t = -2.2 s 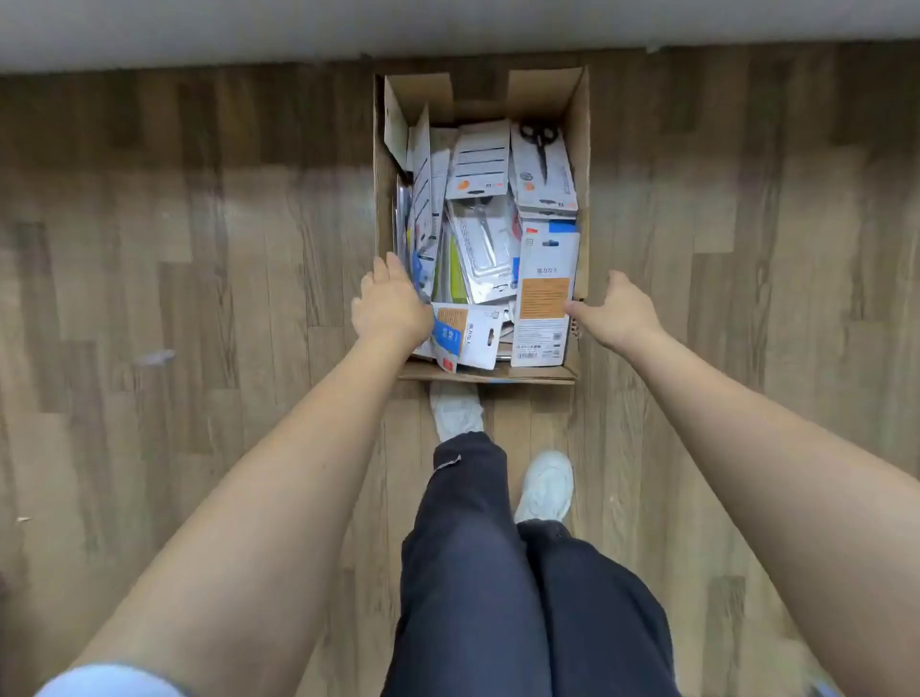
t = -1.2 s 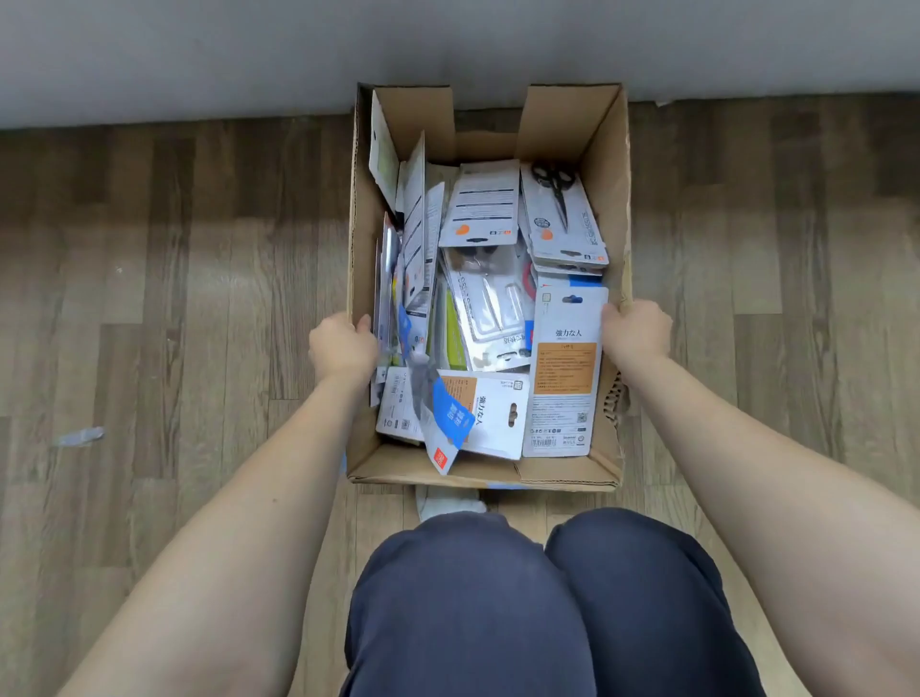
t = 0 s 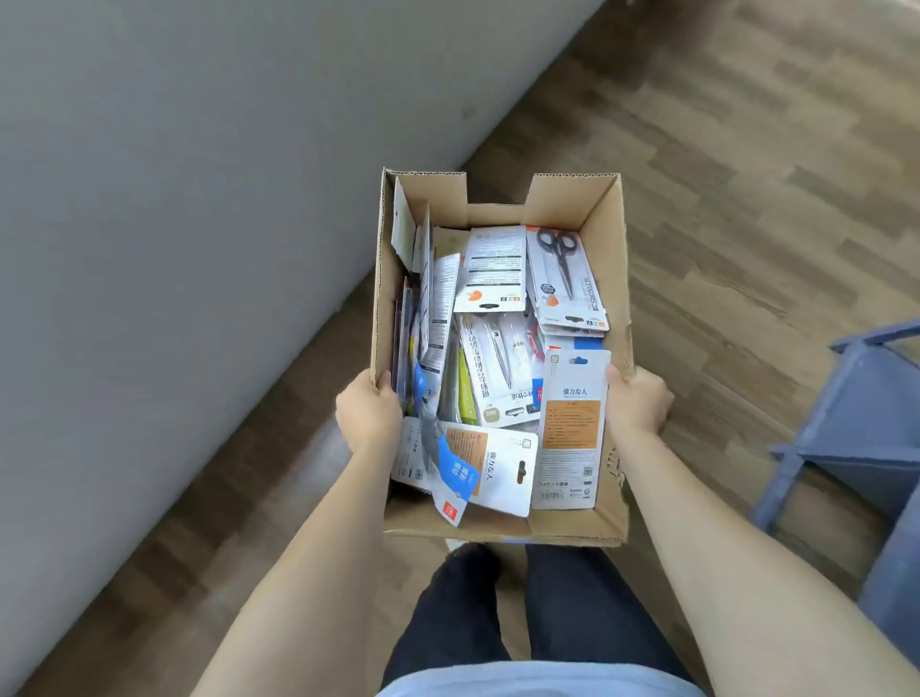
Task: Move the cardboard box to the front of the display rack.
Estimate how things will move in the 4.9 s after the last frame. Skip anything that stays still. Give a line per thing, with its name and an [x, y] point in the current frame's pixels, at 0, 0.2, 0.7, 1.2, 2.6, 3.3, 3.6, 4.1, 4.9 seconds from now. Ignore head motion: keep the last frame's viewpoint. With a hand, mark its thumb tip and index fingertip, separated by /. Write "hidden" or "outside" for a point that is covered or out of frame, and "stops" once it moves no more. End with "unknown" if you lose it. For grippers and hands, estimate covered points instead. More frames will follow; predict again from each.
open cardboard box: [500, 359] [596, 325] [801, 247] [869, 132] outside outside outside outside outside
left hand: [378, 371]/[387, 386] [472, 317]/[478, 336] [679, 201]/[666, 218] [770, 85]/[750, 101] outside outside outside outside outside
right hand: [614, 367]/[608, 386] [698, 352]/[689, 364] [903, 297]/[885, 304] outside outside outside outside outside outside

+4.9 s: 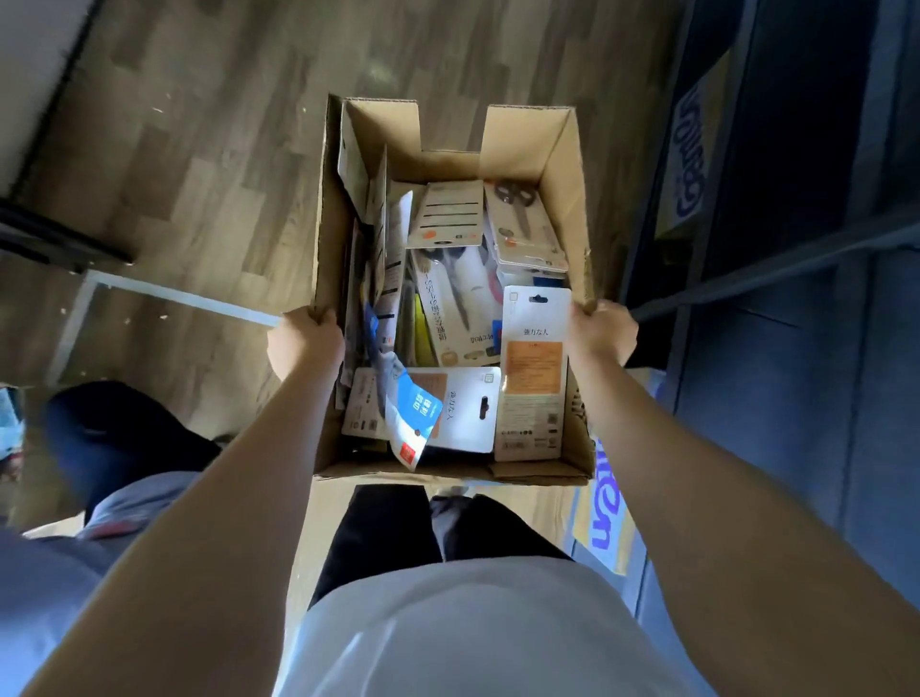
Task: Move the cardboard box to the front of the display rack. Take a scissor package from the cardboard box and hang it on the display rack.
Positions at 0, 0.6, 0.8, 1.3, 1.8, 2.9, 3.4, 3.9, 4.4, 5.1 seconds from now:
open cardboard box: [454, 292] outside outside outside outside outside [178, 13] [182, 36] [177, 10] [177, 10]
white scissor package with Japanese text: [533, 372] [533, 372] [533, 372] [533, 372] [533, 372] [533, 372] [533, 372] [533, 372] [533, 372] [262, 56]
white scissor package with Japanese text: [450, 407] [450, 407] [450, 407] [450, 407] [450, 407] [450, 407] [450, 407] [450, 407] [450, 407] [264, 80]
left hand: [325, 309]/[328, 327] [229, 67]/[234, 90] [216, 21]/[224, 49] outside/[177, 27] outside/[114, 6] [169, 58]/[184, 69] [201, 122]/[213, 131] [211, 139]/[221, 146] [213, 106]/[189, 112] [274, 62]/[244, 91]
right hand: [582, 300]/[575, 314] [482, 70]/[483, 93] [467, 10]/[466, 33] outside outside outside [231, 15]/[241, 22] [237, 29]/[249, 38] [224, 24]/[231, 22] [237, 39]/[220, 44]

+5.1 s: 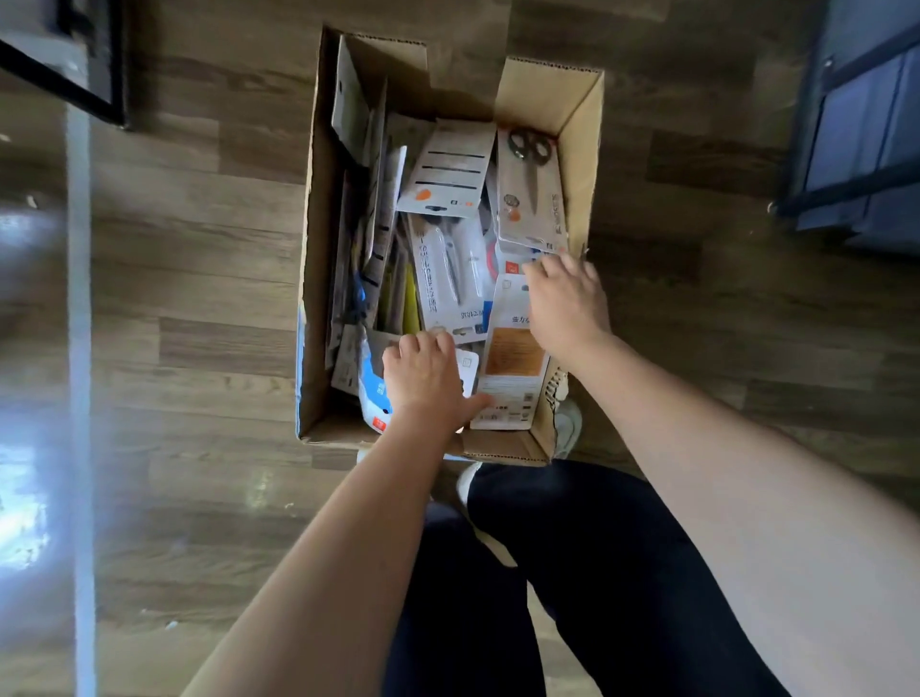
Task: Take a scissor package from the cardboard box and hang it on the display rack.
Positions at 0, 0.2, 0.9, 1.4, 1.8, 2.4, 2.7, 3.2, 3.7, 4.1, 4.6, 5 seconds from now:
white scissor package with Japanese text: [457, 371] [406, 357] [387, 302] hidden hidden hidden hidden hidden hidden hidden hidden hidden
left hand: [494, 391]/[432, 325] [472, 373]/[443, 336] [345, 351]/[370, 258] unknown
right hand: [540, 298]/[527, 258] [541, 305]/[529, 254] [594, 321]/[569, 307] unknown

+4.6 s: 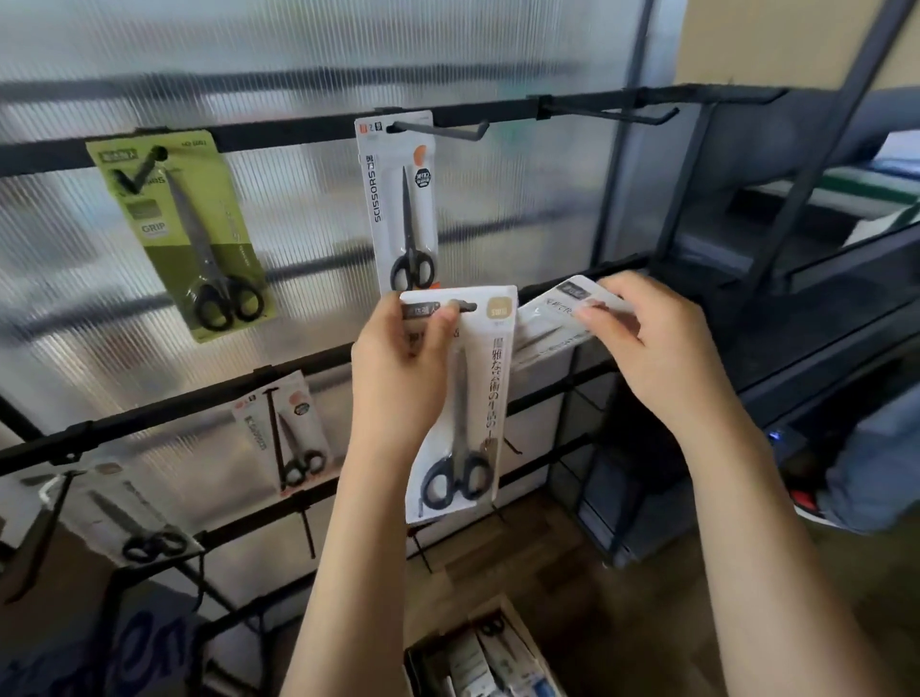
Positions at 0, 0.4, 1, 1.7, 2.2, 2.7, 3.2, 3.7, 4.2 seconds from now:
white scissor package with Japanese text: [553, 323] [733, 275] [814, 168] [689, 170] [623, 161] [627, 87] [627, 87] [627, 87] hidden
white scissor package with Japanese text: [460, 402] [586, 341] [657, 255] [619, 240] [613, 229] [670, 198] [675, 203] [602, 204] [565, 184]
left hand: [449, 300]/[449, 305] [565, 245]/[567, 253] [635, 153]/[640, 175] [586, 134]/[589, 151] [593, 128]/[594, 155] [659, 94]/[666, 111] [660, 92]/[681, 107] [587, 104]/[581, 125] [556, 129]/[521, 140]
right hand: [585, 304]/[586, 306] [670, 249]/[667, 251] [695, 111]/[671, 103] [607, 105]/[590, 96] [565, 104]/[561, 98] [625, 189]/[616, 183] [633, 230]/[626, 224] [637, 236]/[631, 228] [637, 254]/[632, 248]

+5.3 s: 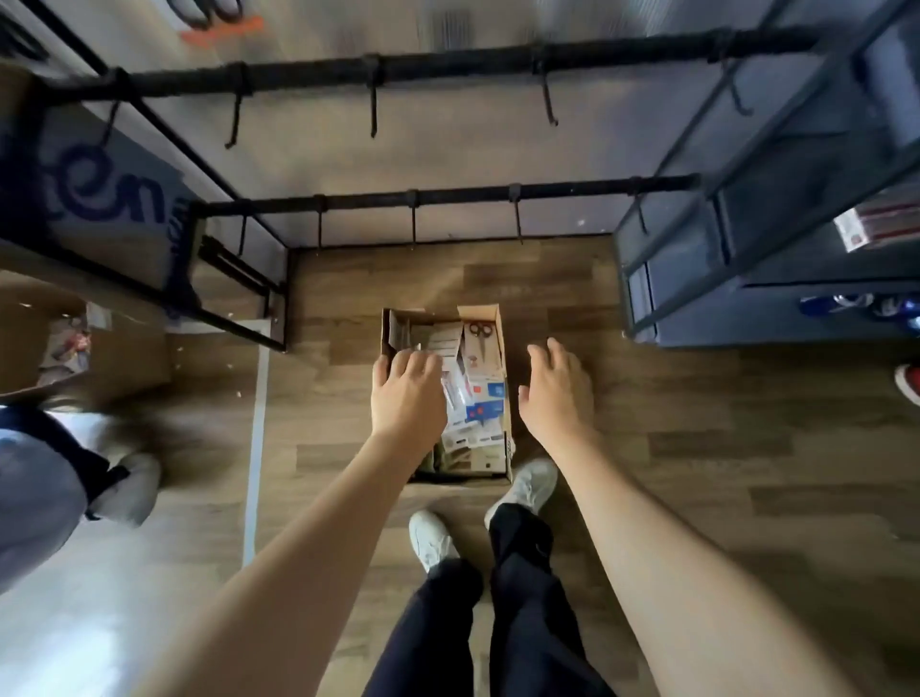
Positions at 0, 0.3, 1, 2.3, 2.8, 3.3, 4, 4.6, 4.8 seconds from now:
white and orange scissor package: [483, 348] [483, 348] [483, 348] [483, 348] [476, 352] [487, 357] [442, 345] [506, 90] [499, 65]
blue and white Deli scissor package: hidden hidden [411, 443] [417, 420] [422, 419] [405, 425] [376, 342] [49, 137] hidden
left hand: [435, 385]/[437, 360] [409, 433]/[408, 415] [417, 462]/[402, 460] [414, 426]/[418, 424] [423, 432]/[430, 412] [386, 423]/[391, 415] [351, 341]/[349, 340] outside unknown
right hand: [523, 387]/[533, 342] [511, 455]/[510, 427] [490, 469]/[481, 450] [477, 386]/[476, 365] [486, 380]/[464, 360] [484, 380]/[480, 368] [462, 322]/[457, 320] outside unknown

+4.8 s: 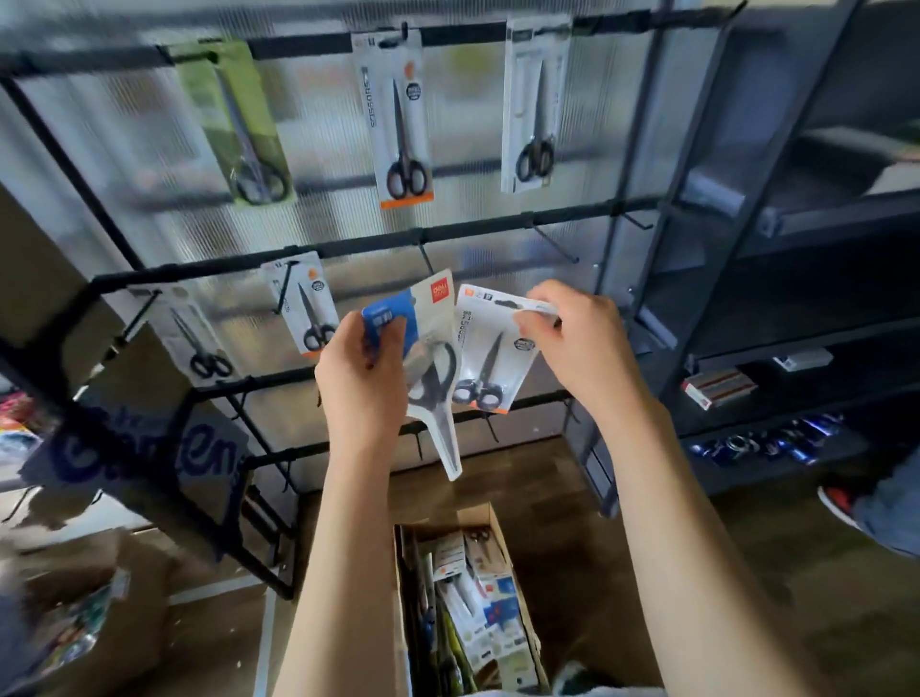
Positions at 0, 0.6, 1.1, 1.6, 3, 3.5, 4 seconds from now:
white and orange scissor package: [496, 349] [477, 297] [449, 242] [416, 149] [400, 120] stops
blue and white Deli scissor package: [425, 366] [410, 309] [391, 237] [332, 189] [394, 193] [500, 229] [599, 179]
left hand: [390, 317]/[390, 340] [376, 260]/[375, 286] [351, 198]/[359, 222] [288, 132]/[291, 152] [368, 138]/[363, 153] [480, 182]/[477, 206] [581, 126]/[585, 145]
right hand: [524, 311]/[525, 303] [493, 241]/[488, 242] [452, 170]/[455, 161] [428, 43]/[427, 31] [444, 107]/[451, 104] [579, 178]/[578, 184] [655, 169]/[656, 168]

